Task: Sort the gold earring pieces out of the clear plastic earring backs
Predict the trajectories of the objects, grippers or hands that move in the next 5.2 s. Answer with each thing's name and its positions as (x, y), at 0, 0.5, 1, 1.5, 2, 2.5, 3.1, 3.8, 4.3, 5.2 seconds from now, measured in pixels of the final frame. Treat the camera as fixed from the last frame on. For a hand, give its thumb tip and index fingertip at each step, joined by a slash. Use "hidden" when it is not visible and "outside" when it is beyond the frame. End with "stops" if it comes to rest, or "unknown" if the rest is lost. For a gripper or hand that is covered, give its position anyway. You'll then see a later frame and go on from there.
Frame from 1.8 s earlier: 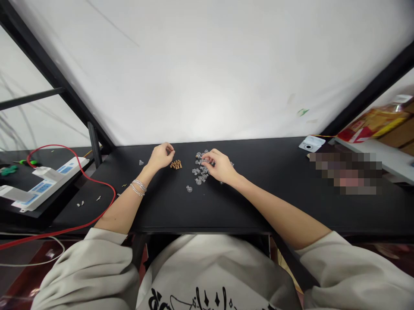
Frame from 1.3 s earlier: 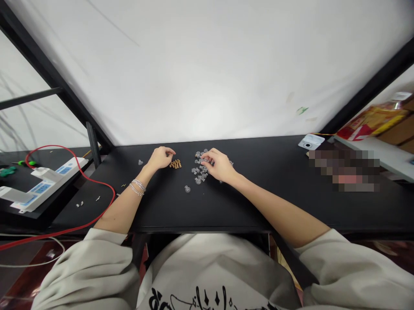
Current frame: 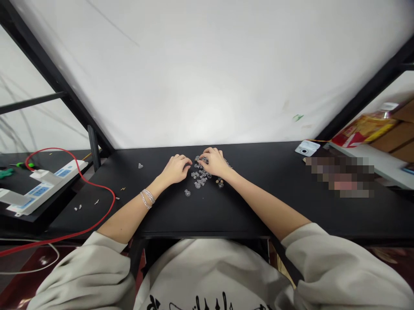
gold earring piece: hidden (195, 158) (194, 162) (193, 162) (170, 153) (173, 157) (172, 158) (174, 162) stops
left hand: (188, 166)/(191, 165) (194, 165)/(191, 163) (194, 164)/(194, 165) (193, 162)/(188, 171) (170, 152)/(171, 154) (174, 156)/(167, 156) (172, 159)/(172, 158) (174, 162)/(175, 163) stops
right hand: (199, 160)/(199, 159) (195, 157)/(195, 159) (196, 159)/(194, 158) (194, 156)/(196, 171) (194, 165)/(196, 162) (193, 167)/(195, 164) stops

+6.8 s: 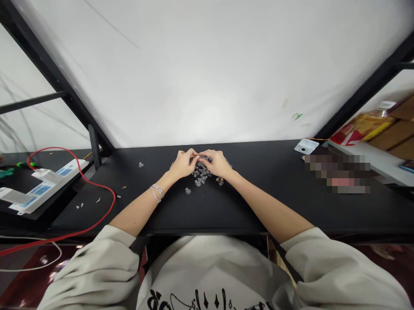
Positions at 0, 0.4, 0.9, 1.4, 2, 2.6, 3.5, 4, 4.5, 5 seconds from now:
gold earring piece: (198, 157) (182, 151) (173, 155) (175, 157) (177, 158) (177, 161) hidden hidden hidden hidden
left hand: (197, 157)/(198, 157) (183, 150)/(183, 155) (172, 156)/(173, 156) (174, 159)/(174, 158) (176, 158)/(176, 158) (177, 160)/(178, 161) (181, 158)/(181, 157) (197, 163)/(199, 163) (195, 163)/(199, 160) (198, 157)/(194, 161)
right hand: (200, 159)/(197, 156) (201, 157)/(199, 155) (202, 158)/(201, 156) (201, 159)/(201, 157) (201, 159)/(201, 157) (201, 159)/(201, 157) (205, 161)/(205, 159) (208, 159)/(205, 157) (202, 161)/(199, 159) (198, 162)/(196, 161)

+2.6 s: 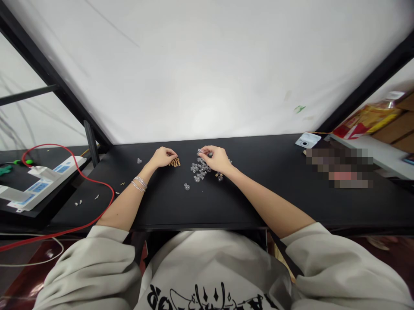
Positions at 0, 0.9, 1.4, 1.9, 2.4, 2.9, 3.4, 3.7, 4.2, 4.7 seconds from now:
gold earring piece: hidden hidden hidden (199, 155) (194, 154) (177, 146) (170, 156) (171, 158) (171, 157) hidden
left hand: (176, 156)/(177, 157) (181, 154)/(181, 152) (196, 159)/(199, 158) (195, 158)/(198, 155) (197, 152)/(193, 156) (178, 146)/(175, 147) (170, 156)/(169, 158) (171, 159)/(171, 160) (171, 157)/(172, 158) (180, 156)/(181, 155)

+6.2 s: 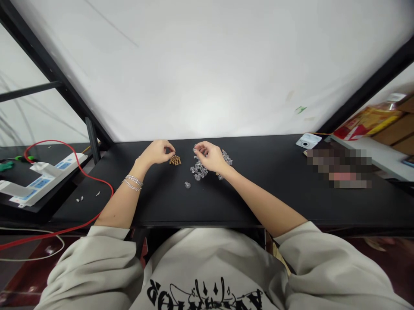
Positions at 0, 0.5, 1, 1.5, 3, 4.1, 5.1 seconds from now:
gold earring piece: (174, 153) (167, 161) (169, 160) (170, 160) hidden hidden hidden
gold earring piece: hidden hidden hidden hidden (186, 152) (167, 160) (170, 161)
left hand: (173, 153)/(175, 154) (165, 161)/(164, 157) (164, 160)/(169, 160) (165, 159)/(169, 159) (187, 151)/(183, 159) (163, 160)/(168, 161) (162, 162)/(170, 159)
right hand: (197, 151)/(196, 149) (196, 154)/(195, 151) (196, 154)/(195, 152) (197, 156)/(195, 154) (188, 152)/(190, 152) (194, 155)/(195, 154) (196, 160)/(197, 158)

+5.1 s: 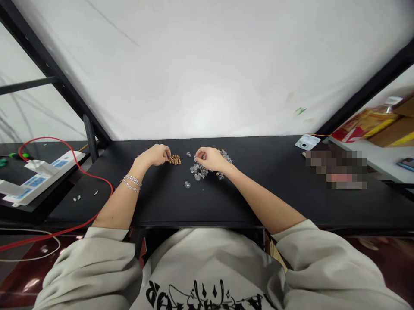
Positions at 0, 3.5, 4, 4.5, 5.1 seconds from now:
pile of clear plastic earring backs: (206, 168) (216, 162) (218, 163) (212, 162) (212, 162)
left hand: (162, 161)/(170, 159) (213, 174)/(221, 171) (220, 172)/(221, 171) (195, 157)/(195, 156) (191, 158)/(190, 160)

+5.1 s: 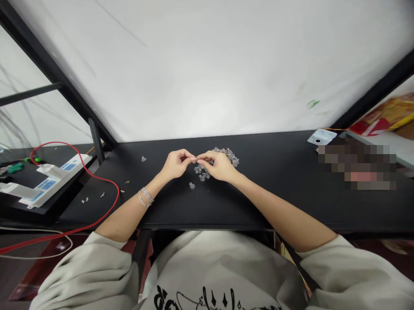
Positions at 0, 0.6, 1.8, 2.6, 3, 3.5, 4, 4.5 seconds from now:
gold earring piece: (195, 159) (195, 161) (193, 161) (175, 152) (175, 158) (178, 162) stops
left hand: (195, 159)/(194, 160) (195, 159)/(193, 160) (193, 158)/(190, 164) (174, 152)/(175, 150) (173, 159)/(175, 157) (178, 162)/(173, 158) (177, 168)/(173, 164) (173, 166)/(176, 165)

